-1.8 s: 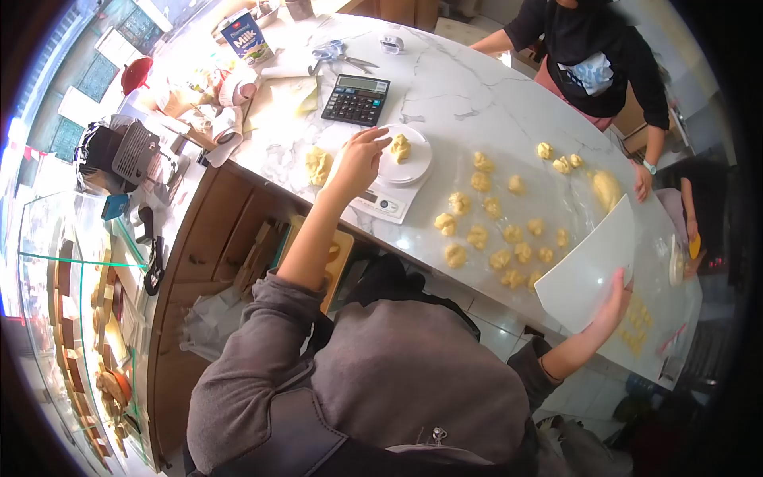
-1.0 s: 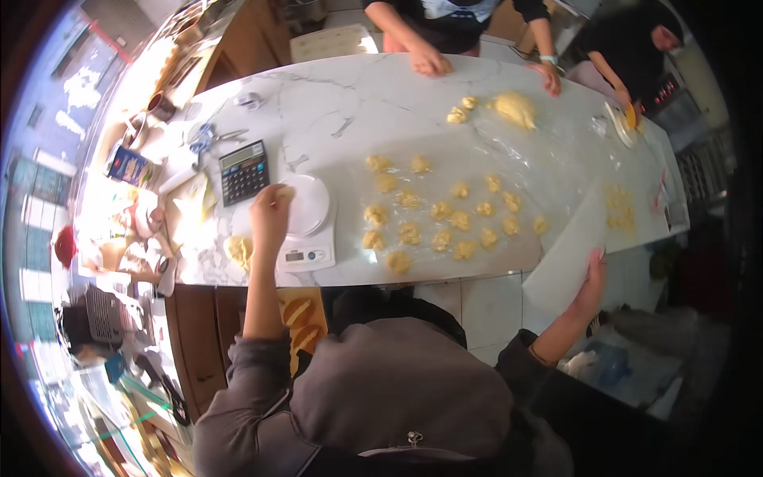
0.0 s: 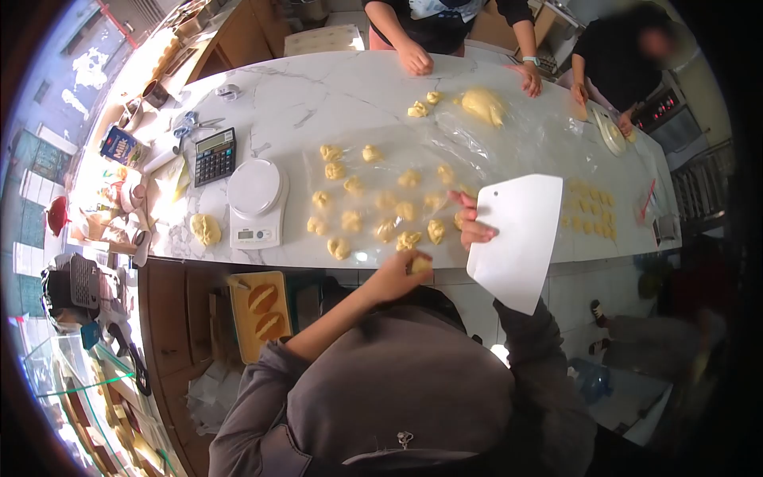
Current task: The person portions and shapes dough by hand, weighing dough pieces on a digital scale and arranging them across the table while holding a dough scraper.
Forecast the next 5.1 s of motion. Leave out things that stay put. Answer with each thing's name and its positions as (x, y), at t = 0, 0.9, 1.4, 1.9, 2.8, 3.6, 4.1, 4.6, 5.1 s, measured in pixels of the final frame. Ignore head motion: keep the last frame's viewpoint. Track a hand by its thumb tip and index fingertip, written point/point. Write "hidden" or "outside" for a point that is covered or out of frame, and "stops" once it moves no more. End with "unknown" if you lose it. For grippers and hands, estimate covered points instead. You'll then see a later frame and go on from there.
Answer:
white plastic dough scraper: (517, 238) (519, 241) (470, 272) (489, 271) (488, 273) (521, 216) (521, 218) (513, 248) (467, 277)
small yellow dough ball: (420, 265) (377, 182) (379, 178) (379, 178) (379, 178) (379, 187) (380, 175) stops
clear plastic sheet: (391, 197) (387, 194) (386, 197) (390, 196) (390, 196) (383, 179) (383, 171) (390, 186) (382, 196)
left hand: (430, 271)/(427, 260) (384, 184)/(382, 169) (312, 250)/(309, 247) (215, 252)/(216, 254) (384, 292)/(384, 285) (384, 184)/(387, 173) (380, 180)/(380, 165) (360, 211)/(357, 186) (314, 255)/(315, 263)
right hand: (472, 199)/(452, 196) (480, 194)/(463, 193) (452, 233)/(443, 241) (497, 236)/(489, 244) (453, 232)/(442, 244) (466, 168)/(450, 169) (468, 169)/(452, 171) (464, 206)/(456, 215) (441, 244)/(432, 255)

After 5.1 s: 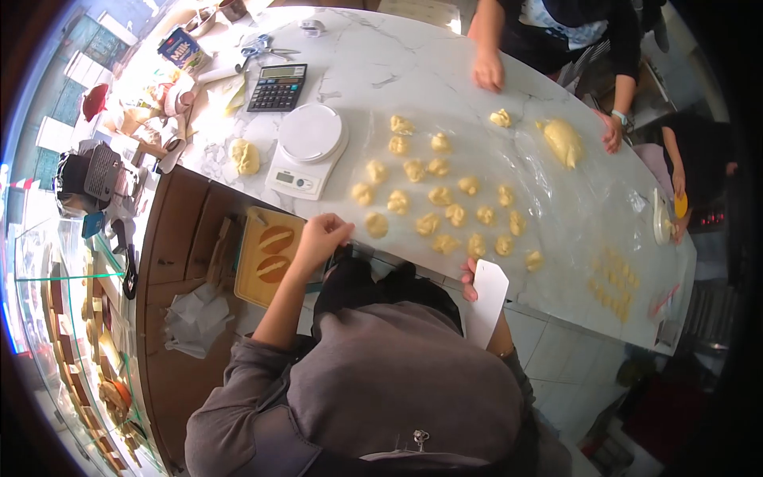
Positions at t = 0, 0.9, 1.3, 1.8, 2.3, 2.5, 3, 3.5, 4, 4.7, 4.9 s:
white plastic dough scraper: (486, 303) (211, 133) (214, 152) (227, 150) (221, 154) (214, 147) (300, 65) (396, 96) (379, 107) (429, 153) (441, 157)
large yellow dough lump: (244, 156) (244, 156) (241, 169) (240, 174) (240, 168) (240, 166) (241, 161) (241, 161) (244, 161) (244, 161) (241, 154)
small yellow dough ball: hidden hidden hidden hidden (228, 176) (221, 183) (290, 122) (301, 130) stops
clear plastic sheet: (441, 194) (371, 178) stops
left hand: (350, 225)/(347, 233) (249, 174)/(223, 161) (240, 176)/(219, 162) (238, 182)/(221, 164) (228, 178)/(220, 168) (222, 180)/(216, 175) (294, 122)/(290, 117) (223, 146)/(213, 135) (234, 158)/(232, 147) (236, 162)/(229, 140) (233, 144)/(228, 126)
right hand: (476, 261)/(463, 267) (204, 114)/(210, 97) (216, 150)/(207, 125) (219, 145)/(217, 112) (215, 141)/(216, 113) (213, 128)/(218, 98) (303, 47)/(330, 12) (407, 76)/(447, 45) (389, 90)/(434, 62) (456, 145)/(486, 124) (469, 149)/(499, 127)

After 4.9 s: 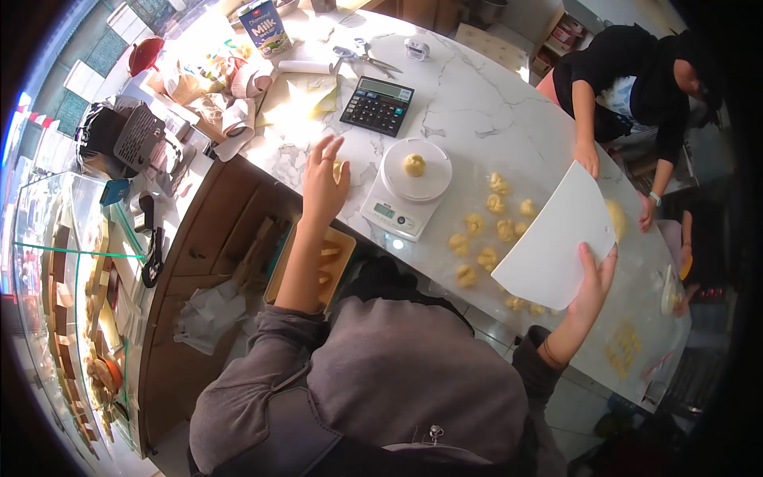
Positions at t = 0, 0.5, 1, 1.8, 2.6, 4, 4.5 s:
white plastic dough scraper: (558, 241) (544, 245) (353, 216) (348, 215) (347, 203) (557, 274) (553, 273)
left hand: (343, 162)/(342, 140) (306, 159)/(306, 152) (326, 202)/(317, 186) (318, 193)/(314, 184) (313, 187)/(311, 183) (335, 179)/(327, 153) (323, 183)/(319, 167)
right hand: (586, 246)/(603, 227) (573, 253)/(595, 231) (349, 203)/(352, 169) (340, 198)/(344, 168) (331, 186)/(331, 158) (583, 276)/(603, 252) (578, 275)/(598, 250)

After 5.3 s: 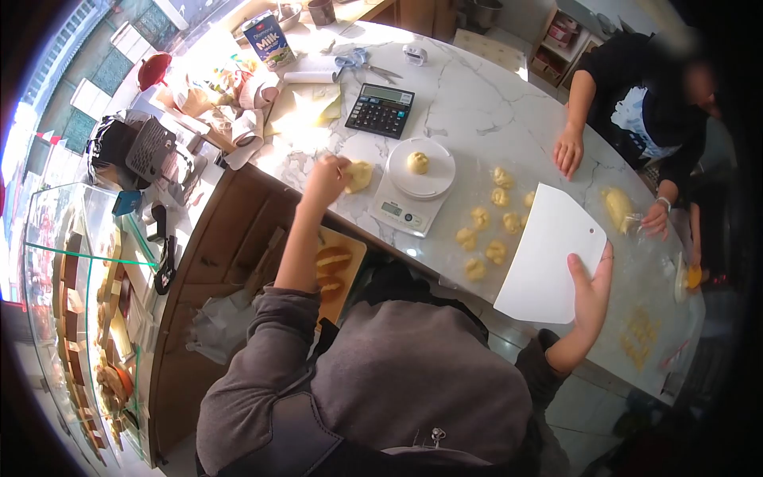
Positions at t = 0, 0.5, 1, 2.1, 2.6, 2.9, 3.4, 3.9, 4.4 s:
white plastic dough scraper: (551, 256) (563, 262) (559, 253) (547, 386) (588, 357) (621, 350) (596, 366) (571, 333) (350, 170)
large yellow dough lump: (356, 176) (353, 174) (353, 174) (353, 174) (353, 174) (353, 174) (353, 174) (353, 174) (337, 174)
small yellow dough ball: (417, 162) (417, 162) (417, 162) (400, 156) (494, 339) (523, 301) (552, 253) (552, 253) hidden
clear plastic sheet: (503, 233) (503, 233) (503, 233) (503, 233) (566, 276) (588, 289) (568, 270) (502, 233) (502, 233)
left hand: (346, 175)/(347, 165) (352, 154)/(351, 136) (341, 157)/(344, 149) (425, 158)/(426, 151) (528, 357)/(535, 348) (593, 307)/(598, 296) (559, 342)/(565, 324) (338, 198)/(329, 178) (340, 197)/(326, 156)
right hand: (576, 255)/(592, 231) (588, 263)/(607, 244) (587, 253)/(604, 234) (571, 355)/(561, 342) (593, 321)/(585, 319) (628, 308)/(621, 303) (604, 320)/(596, 318) (587, 314)/(588, 308) (347, 144)/(364, 121)

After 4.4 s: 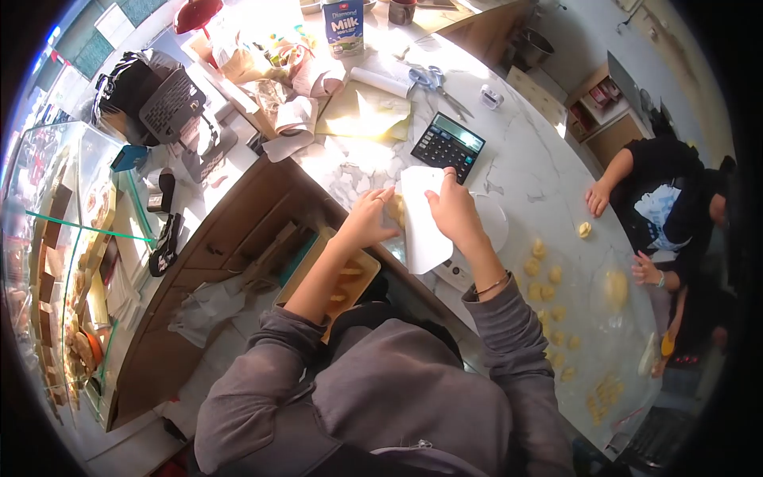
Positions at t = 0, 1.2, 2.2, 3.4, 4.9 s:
white plastic dough scraper: (424, 218) (570, 238) (546, 263) (404, 227) (573, 322)
large yellow dough lump: (396, 207) (413, 211) (408, 213) hidden (411, 211)
left hand: (396, 234)/(391, 186) (498, 230)/(494, 220) (403, 211)/(401, 195) (384, 213)/(384, 202) (483, 217)/(493, 199)
right hand: (430, 191)/(451, 170) (605, 230)/(608, 219) (575, 265)/(584, 249) (412, 209)/(421, 176) (599, 330)/(609, 322)

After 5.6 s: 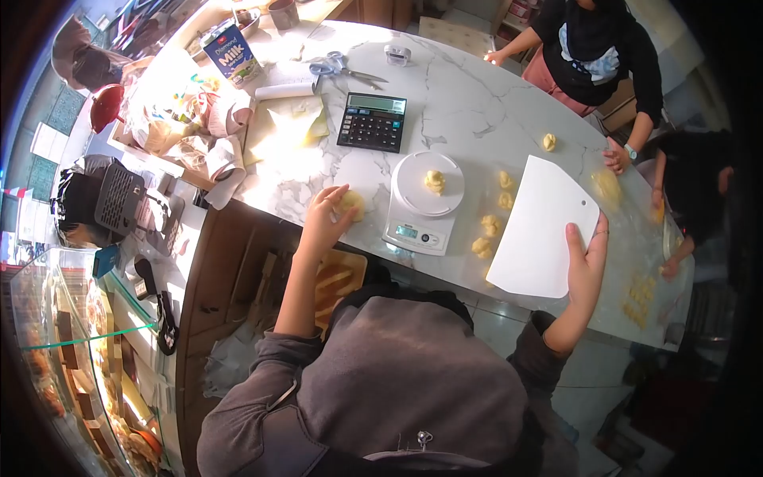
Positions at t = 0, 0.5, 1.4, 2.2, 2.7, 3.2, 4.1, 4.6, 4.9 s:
white plastic dough scraper: (544, 230) (545, 233) (358, 160) (582, 222) (589, 228) (590, 232) (598, 235) (633, 331) (598, 385)
left hand: (353, 211)/(347, 187) (336, 199)/(337, 190) (324, 205)/(325, 198) (429, 183)/(438, 176) (384, 179)/(388, 155) (337, 190)/(336, 173) (356, 187)/(360, 173) (441, 194)/(450, 174) (438, 182)/(447, 170)
right hand: (574, 224)/(589, 203) (576, 227)/(594, 207) (377, 157)/(402, 138) (615, 234)/(625, 232) (620, 238)/(628, 233) (621, 243)/(629, 239) (626, 247)/(633, 242) (639, 351)/(638, 335) (615, 359)/(607, 346)

